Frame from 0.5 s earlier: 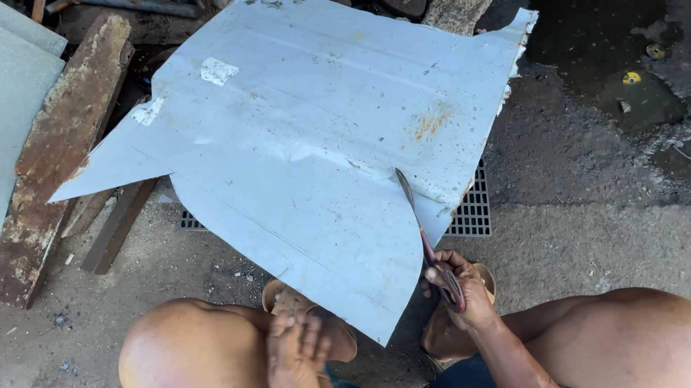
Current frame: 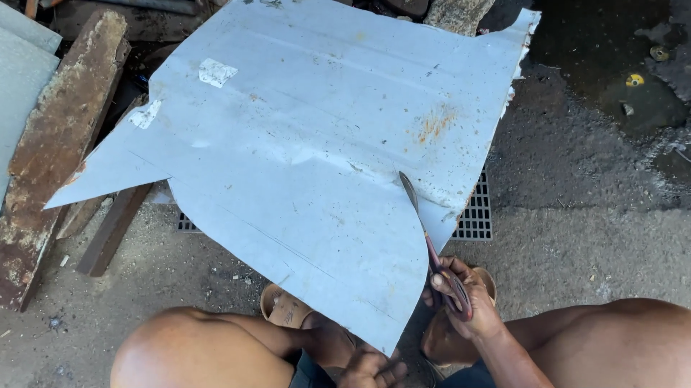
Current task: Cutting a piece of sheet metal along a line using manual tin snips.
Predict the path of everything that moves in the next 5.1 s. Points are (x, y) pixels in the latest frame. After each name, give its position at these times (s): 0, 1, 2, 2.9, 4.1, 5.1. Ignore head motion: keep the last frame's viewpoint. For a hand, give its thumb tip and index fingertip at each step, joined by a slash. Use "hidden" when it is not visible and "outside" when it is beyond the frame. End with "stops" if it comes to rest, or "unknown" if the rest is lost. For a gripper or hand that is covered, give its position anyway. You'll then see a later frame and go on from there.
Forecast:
left hand: (377, 360)/(379, 347) (420, 275)/(436, 273) (415, 276)/(436, 279) (424, 269)/(443, 280) (416, 270)/(437, 276) (414, 270)/(434, 283)
right hand: (437, 279)/(437, 265) (435, 281)/(431, 266) (444, 278)/(445, 261) (446, 273)/(438, 258) (457, 284)/(440, 259) (437, 272)/(435, 257)

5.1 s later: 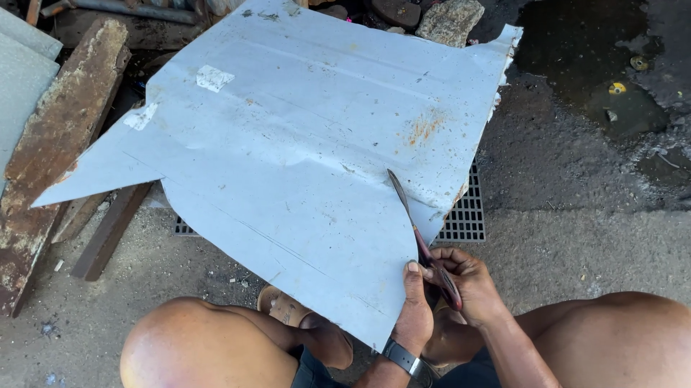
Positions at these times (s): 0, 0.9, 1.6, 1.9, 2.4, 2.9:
red-handled tin snips: (424, 248) (415, 249) (413, 244) (414, 238) (419, 247) (432, 251)
left hand: (408, 268)/(428, 281) (405, 269)/(425, 281) (405, 266)/(417, 260) (408, 263)/(430, 280) (409, 265)/(425, 277) (416, 246)/(435, 258)
right hand: (432, 270)/(429, 255) (427, 267)/(424, 259) (422, 258)/(419, 250) (416, 261)/(413, 254) (434, 258)/(421, 251) (453, 253)/(423, 253)

